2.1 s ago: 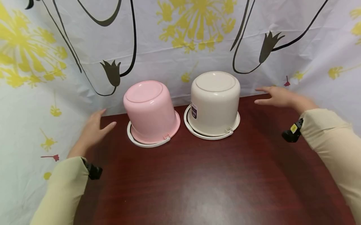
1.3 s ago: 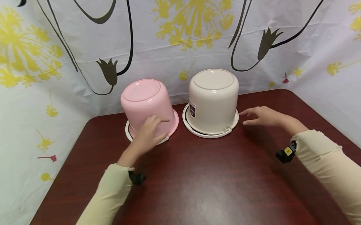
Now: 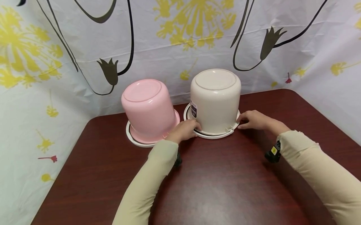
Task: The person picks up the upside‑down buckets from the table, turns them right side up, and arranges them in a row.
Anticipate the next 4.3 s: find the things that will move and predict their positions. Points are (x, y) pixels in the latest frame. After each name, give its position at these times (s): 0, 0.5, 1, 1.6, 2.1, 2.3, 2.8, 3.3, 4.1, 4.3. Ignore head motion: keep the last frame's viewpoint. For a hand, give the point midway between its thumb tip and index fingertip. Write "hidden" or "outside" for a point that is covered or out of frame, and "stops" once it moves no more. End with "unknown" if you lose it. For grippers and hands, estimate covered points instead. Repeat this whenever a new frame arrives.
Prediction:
cream plastic bucket: (215, 103) (215, 102) (215, 100) (221, 96) (224, 89) (224, 86) (225, 82) (227, 88) (228, 98) (229, 98)
left hand: (202, 134) (202, 134) (203, 131) (206, 125) (210, 120) (211, 118) (218, 112) (219, 105) (209, 92) (207, 89)
right hand: (240, 126) (240, 125) (242, 123) (248, 119) (257, 110) (260, 104) (268, 93) (271, 84) (265, 73) (264, 72)

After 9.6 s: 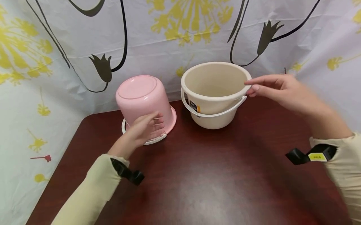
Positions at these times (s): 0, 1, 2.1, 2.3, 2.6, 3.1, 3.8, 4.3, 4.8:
pink plastic bucket: (144, 108) (144, 108) (144, 108) (144, 110) (144, 110) (142, 106) (135, 100) (130, 91) (132, 98)
left hand: (164, 114) (124, 127) (139, 140) (140, 142) (139, 142) (133, 139) (125, 134) (122, 123) (116, 114)
right hand: (252, 87) (181, 125) (178, 129) (177, 129) (175, 129) (171, 127) (169, 117) (168, 101) (166, 94)

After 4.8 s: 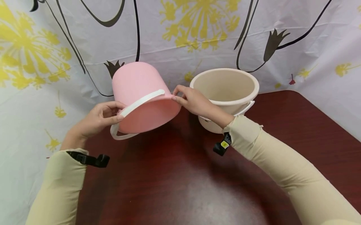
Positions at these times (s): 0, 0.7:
left hand: (129, 115) (111, 97)
right hand: (175, 97) (170, 75)

